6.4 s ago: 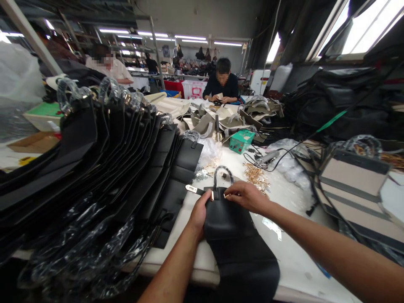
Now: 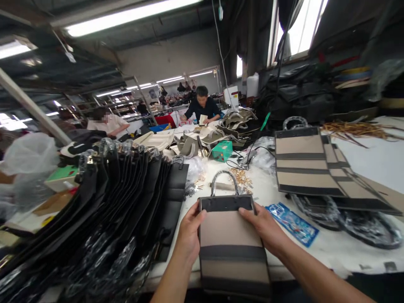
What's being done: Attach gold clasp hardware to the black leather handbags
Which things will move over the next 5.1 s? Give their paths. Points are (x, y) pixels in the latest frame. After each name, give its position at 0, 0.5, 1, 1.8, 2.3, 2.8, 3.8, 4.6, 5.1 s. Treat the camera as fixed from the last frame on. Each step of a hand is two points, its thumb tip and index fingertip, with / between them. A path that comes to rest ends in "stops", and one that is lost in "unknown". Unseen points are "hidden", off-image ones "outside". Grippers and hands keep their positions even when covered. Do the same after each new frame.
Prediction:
black leather handbag panel: (230, 248) (213, 231) (183, 235) (236, 245) (238, 243) (230, 244) (228, 242) stops
gold strap loop: hidden hidden hidden hidden (243, 194) (198, 211) stops
left hand: (206, 211)/(204, 201) (198, 211)/(190, 207) (166, 215)/(172, 206) (200, 208)/(196, 206) (195, 204)/(192, 205) (196, 211)/(198, 208) stops
right hand: (243, 209)/(237, 205) (219, 233)/(223, 196) (179, 244)/(176, 222) (249, 192)/(250, 193) (245, 194)/(246, 195) (200, 210)/(201, 211) (204, 213)/(203, 211) (203, 213)/(201, 214) (202, 211)/(202, 213)

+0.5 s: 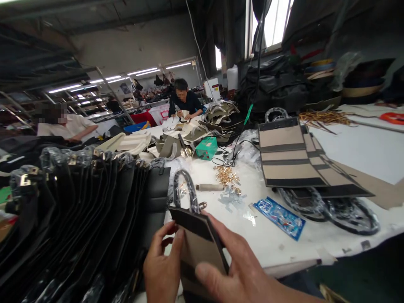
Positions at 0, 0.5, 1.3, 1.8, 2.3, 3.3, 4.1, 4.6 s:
black leather handbag panel: (199, 257) (159, 274) (228, 255) (230, 253) (221, 257) (218, 257) stops
gold strap loop: hidden hidden hidden (231, 195) (182, 225) (187, 222) stops
left hand: (180, 231)/(172, 223) (135, 249)/(146, 230) (185, 220)/(181, 217) (178, 216)/(176, 217) (181, 224)/(184, 219) stops
right hand: (204, 268)/(207, 212) (147, 301)/(144, 264) (238, 192)/(239, 192) (233, 196)/(234, 196) (185, 223)/(186, 224) (191, 225)/(189, 222) (190, 225)/(187, 226) (188, 223)/(188, 225)

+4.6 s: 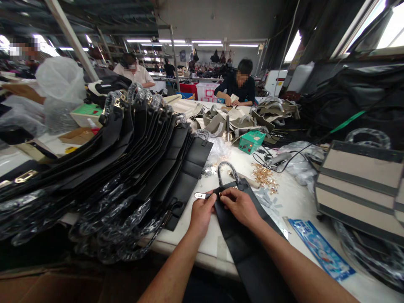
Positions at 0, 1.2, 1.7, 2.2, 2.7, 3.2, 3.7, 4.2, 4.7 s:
black leather handbag panel: (246, 240) (257, 236) (257, 237) (253, 239) (251, 242) (235, 240) hidden outside (248, 260)
gold strap loop: (219, 194) (216, 197) (215, 199) (215, 199) (214, 198) (224, 163) (284, 277) hidden hidden
left hand: (216, 195)/(217, 190) (221, 191)/(220, 186) (220, 192)/(221, 187) (218, 191)/(220, 186) (219, 189)/(218, 184) (231, 164)/(235, 157) (325, 265)/(318, 233) (262, 258)/(261, 246) (232, 216)/(228, 199)
right hand: (223, 197)/(221, 199) (265, 184)/(263, 182) (266, 187)/(267, 186) (254, 186)/(251, 183) (226, 181)/(222, 179) (258, 170)/(253, 164) unknown

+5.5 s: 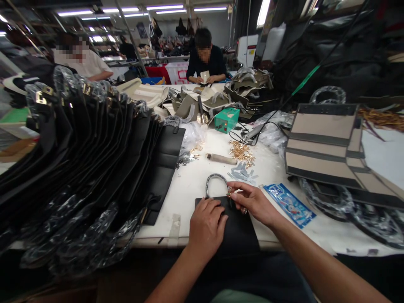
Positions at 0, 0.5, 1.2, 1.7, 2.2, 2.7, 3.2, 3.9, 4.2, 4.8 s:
black leather handbag panel: (232, 231) (230, 241) (227, 238) (222, 221) (231, 229) (228, 241) (232, 251) (231, 253) (229, 252) (228, 253)
gold strap loop: hidden hidden hidden hidden hidden (208, 214) (214, 222) stops
left hand: (225, 215)/(227, 209) (221, 206)/(223, 202) (221, 204)/(223, 198) (219, 204)/(220, 201) (224, 214)/(227, 207) (199, 200)/(200, 195) (219, 214)/(221, 209) (217, 215)/(220, 207) (217, 216)/(221, 208) (217, 215)/(221, 211)
right hand: (233, 195)/(227, 186) (226, 201)/(223, 202) (225, 202)/(223, 203) (224, 203)/(221, 206) (227, 210)/(225, 211) (237, 207)/(235, 208) (241, 215)/(238, 215) (243, 222)/(243, 226) (240, 223)/(239, 228) (242, 229)/(235, 226)

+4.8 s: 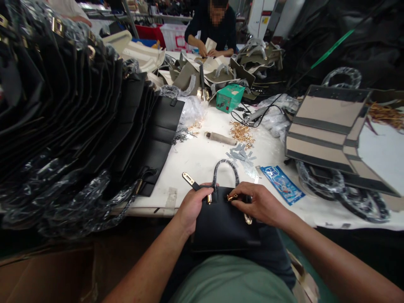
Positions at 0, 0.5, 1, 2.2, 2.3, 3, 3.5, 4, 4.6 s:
black leather handbag panel: (222, 222) (224, 221) (225, 223) (223, 224) (223, 223) (216, 203) (215, 194) (218, 191) (214, 190)
gold strap loop: (210, 199) (210, 197) (210, 200) (211, 200) (212, 200) (193, 186) (191, 178) (192, 183) (191, 184)
left hand: (214, 190)/(218, 186) (215, 189)/(219, 184) (215, 190)/(219, 185) (215, 190)/(219, 185) (216, 190)/(221, 185) (199, 178)/(200, 172) (196, 169)/(194, 163) (194, 170)/(195, 166) (193, 171)/(195, 167)
right hand: (237, 203)/(230, 200) (235, 202)/(229, 199) (235, 203)/(230, 201) (230, 203)/(227, 199) (232, 203)/(229, 202) (249, 179)/(246, 171) (254, 140)/(252, 139) (245, 134)/(242, 130) (217, 130)/(215, 127)

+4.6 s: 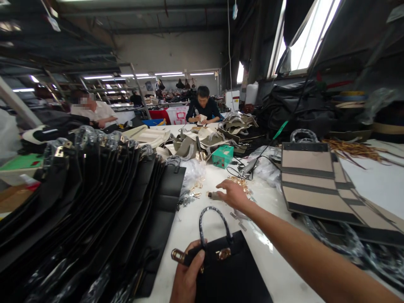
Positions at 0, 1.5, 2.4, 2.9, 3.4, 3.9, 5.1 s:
black leather handbag panel: (229, 274) (231, 295) (235, 300) (236, 301) (237, 299) (237, 297) (239, 296)
gold strap loop: (202, 268) (203, 264) (206, 269) (208, 272) (208, 271) (209, 266) (211, 265)
gold strap loop: hidden (225, 228) (245, 242) (247, 249) (250, 248) (249, 248) (253, 249)
left hand: (203, 250)/(204, 241) (205, 251)/(206, 242) (203, 261)/(210, 241) (204, 265)/(218, 243) (208, 264)/(218, 243) (213, 271)/(220, 243) (215, 270)/(222, 246)
right hand: (219, 192)/(218, 188) (229, 234)/(225, 232) (248, 248)/(247, 248) (252, 257)/(247, 249) (254, 254)/(251, 247) (255, 255)/(250, 249) (259, 258)/(254, 251)

